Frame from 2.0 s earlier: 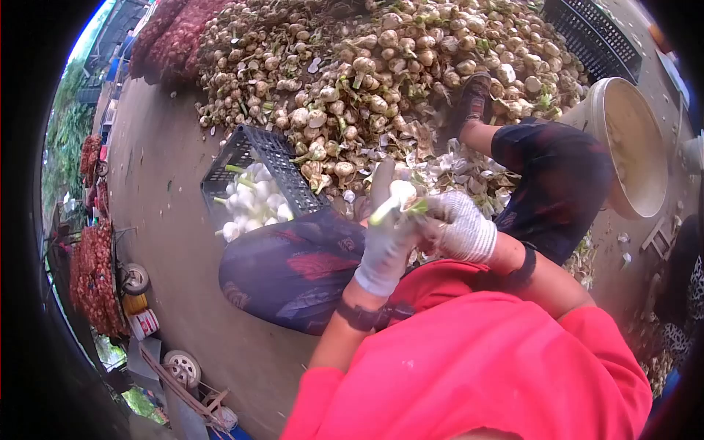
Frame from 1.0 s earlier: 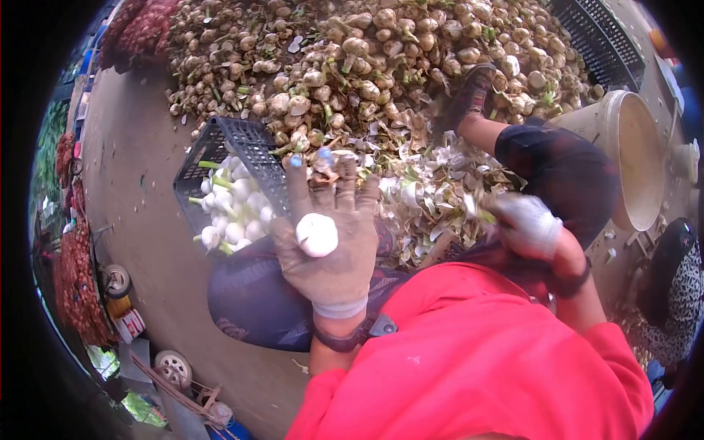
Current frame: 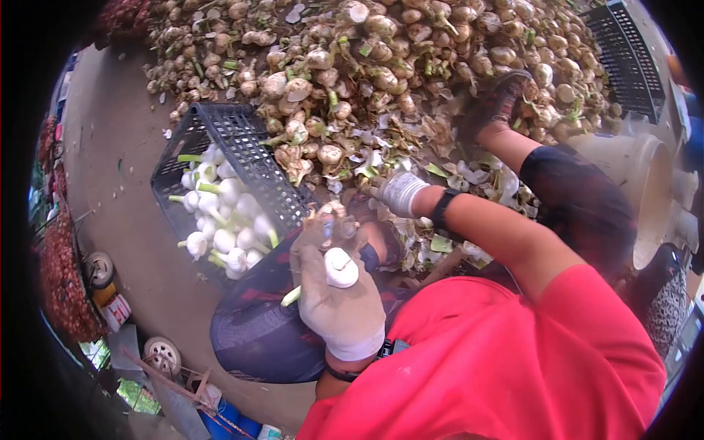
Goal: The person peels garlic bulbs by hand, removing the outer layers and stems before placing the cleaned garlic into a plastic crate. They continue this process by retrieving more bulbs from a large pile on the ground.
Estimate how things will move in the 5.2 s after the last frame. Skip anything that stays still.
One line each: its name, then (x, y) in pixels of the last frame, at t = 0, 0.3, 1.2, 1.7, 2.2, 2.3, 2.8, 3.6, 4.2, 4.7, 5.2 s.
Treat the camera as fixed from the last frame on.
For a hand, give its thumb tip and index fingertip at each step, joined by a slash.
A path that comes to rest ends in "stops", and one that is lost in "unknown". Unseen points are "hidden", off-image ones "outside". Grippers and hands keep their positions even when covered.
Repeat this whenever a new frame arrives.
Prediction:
garlic bulb with green stem: (340, 267) (358, 259) (462, 363) (438, 371) (439, 314) (432, 339) (435, 328) hidden hidden hidden hidden
garlic bulb with green stem: (376, 187) (422, 220) hidden hidden hidden hidden outside (612, 376) (681, 218) hidden hidden
left hand: (297, 253)/(318, 223) (324, 244)/(342, 222) (481, 330)/(508, 337) (466, 352)/(483, 335) (473, 315)/(467, 274) (470, 325)/(466, 287) (447, 303)/(448, 287) (604, 350)/(615, 250) (674, 232)/(664, 229) (483, 204)/(491, 188) (524, 303)/(532, 283)
right hand: (391, 197)/(368, 188) (413, 217)/(397, 194) (529, 339)/(506, 331) (503, 339)/(487, 333) (539, 297)/(509, 290) (540, 304)/(519, 306) (555, 280)/(553, 272) (567, 294)/(607, 243) (669, 234)/(677, 225) (649, 235)/(658, 216) (547, 293)/(540, 276)

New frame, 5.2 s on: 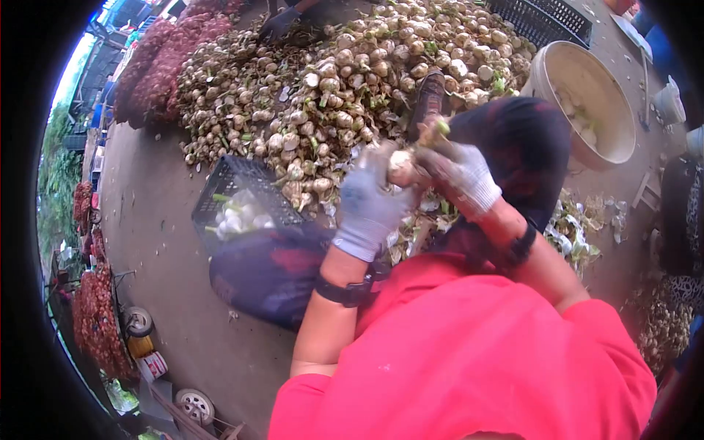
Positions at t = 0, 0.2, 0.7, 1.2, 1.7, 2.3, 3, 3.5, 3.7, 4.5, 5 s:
garlic bulb with green stem: (403, 167) (384, 190) (375, 209) (381, 187) (387, 191) (377, 181) (377, 193) (380, 192) (404, 207) (355, 161) hidden
left hand: (418, 180)/(394, 148) (404, 201)/(376, 164) (390, 224)/(361, 194) (395, 200)/(370, 169) (388, 211)/(370, 180) (382, 198)/(366, 163) (387, 192)/(358, 173) (402, 196)/(381, 177) (385, 194)/(385, 182) (317, 164)/(338, 151) (337, 116)/(342, 106)
right hand: (423, 157)/(415, 152) (402, 170)/(396, 173) (378, 194)/(390, 192) (389, 157)/(395, 181) (391, 176)/(399, 200) (399, 171)/(394, 181) (419, 194)/(400, 194) (415, 206)/(408, 213) (409, 169)/(412, 163) (419, 184)/(407, 186) (520, 119)/(509, 64)

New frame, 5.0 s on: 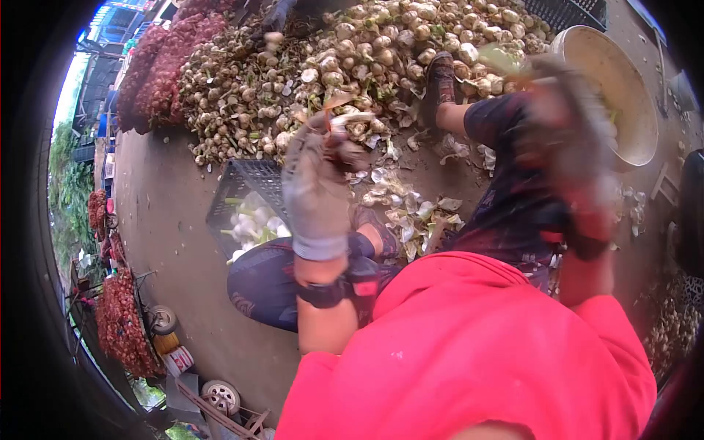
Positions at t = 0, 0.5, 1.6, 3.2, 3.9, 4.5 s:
small garlic bulb: hidden hidden (389, 218) (338, 181) hidden hidden
left hand: (332, 141)/(337, 126) (376, 202)/(376, 188) (399, 236)/(386, 197) (310, 178)/(329, 174) (448, 206)/(434, 190) (333, 143)/(314, 133)
right hand: (539, 138)/(529, 73) (441, 146)/(430, 142) (408, 205)/(400, 211) (425, 189)/(406, 161) (435, 187)/(399, 139) (360, 57)/(356, 54)

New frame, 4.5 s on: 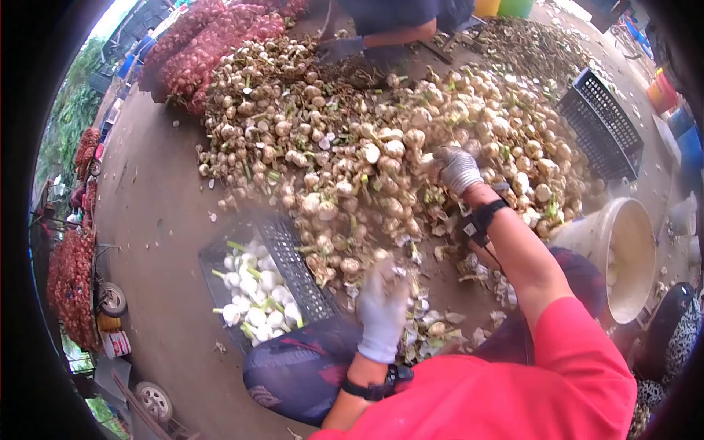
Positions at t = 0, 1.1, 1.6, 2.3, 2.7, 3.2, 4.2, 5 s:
garlic bulb with green stem: (433, 164) (432, 350) (432, 336) (442, 353) (436, 348) (418, 373) (423, 310) (448, 398)
left hand: (409, 280)/(389, 259) (420, 353)/(431, 337) (447, 344)/(437, 320) (462, 352)/(453, 324) (451, 347)/(445, 321) (396, 362)/(430, 321) (421, 291)/(423, 283) (455, 383)/(464, 369)
right hand: (439, 167)/(434, 161) (452, 347)/(448, 345) (435, 360)/(435, 355) (442, 357)/(445, 351) (442, 353)/(445, 348) (493, 354)/(486, 339) (447, 179)/(445, 169) (474, 364)/(465, 366)

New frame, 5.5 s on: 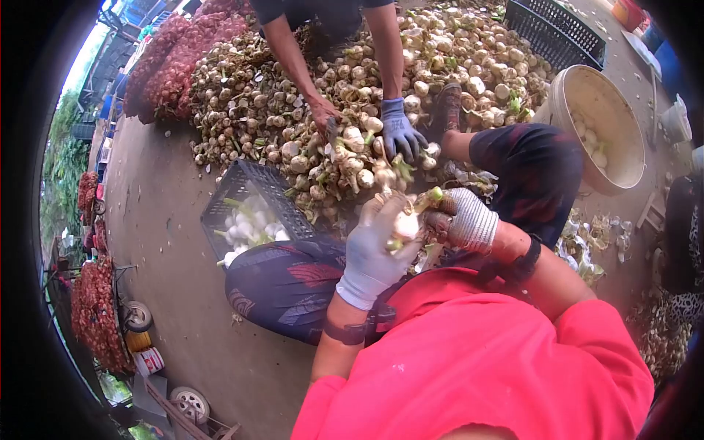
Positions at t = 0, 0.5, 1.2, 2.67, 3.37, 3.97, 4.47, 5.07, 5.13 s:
garlic bulb with green stem: (394, 244) (396, 236) (329, 244) (428, 263) hidden hidden hidden hidden hidden
garlic bulb with green stem: (405, 223) (399, 192) (339, 209) (456, 240) hidden hidden hidden hidden hidden
left hand: (414, 242)/(401, 200) (380, 199)/(402, 181) (324, 217)/(331, 207) (422, 229)/(435, 221) (430, 135)/(426, 149) (401, 254)/(400, 251) (402, 224)/(403, 224) (421, 243)/(402, 207) (419, 247)/(402, 209)
right hand: (425, 215)/(418, 218) (439, 188)/(422, 206) (487, 270)/(486, 272) (452, 266)/(445, 209) (584, 159)/(579, 143) (438, 184)/(426, 174) (415, 234)/(400, 209) (421, 214)/(417, 221) (424, 217)/(419, 227)

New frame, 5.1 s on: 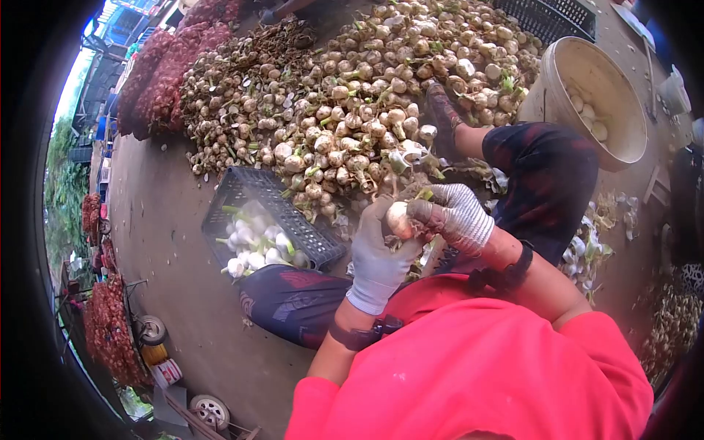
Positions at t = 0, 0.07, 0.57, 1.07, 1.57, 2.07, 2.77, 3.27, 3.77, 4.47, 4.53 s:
garlic bulb with green stem: (401, 218) (400, 223) (376, 244) (385, 217) (367, 237) (392, 215) (392, 226) (248, 238) hidden hidden hidden
garlic bulb with long stem: hidden hidden hidden hidden hidden hidden hidden hidden (376, 208) (360, 239) (362, 232)
left hand: (413, 237)/(390, 201) (412, 241)/(389, 204) (368, 243)/(387, 224) (358, 239)/(346, 212) (345, 237)/(348, 227) (396, 225)/(395, 216) (387, 236)/(386, 227) (261, 243)/(262, 243) (371, 205)/(384, 200) (364, 249)/(358, 222) (363, 247)/(363, 225)
right hand: (409, 207)/(407, 215) (412, 210)/(409, 220) (405, 250)/(392, 250) (402, 235)/(395, 244) (436, 227)/(444, 224) (410, 225)/(421, 221) (410, 221)/(416, 216) (396, 191)/(391, 178) (389, 216)/(371, 182) (372, 222)/(372, 235) (376, 219)/(376, 232)

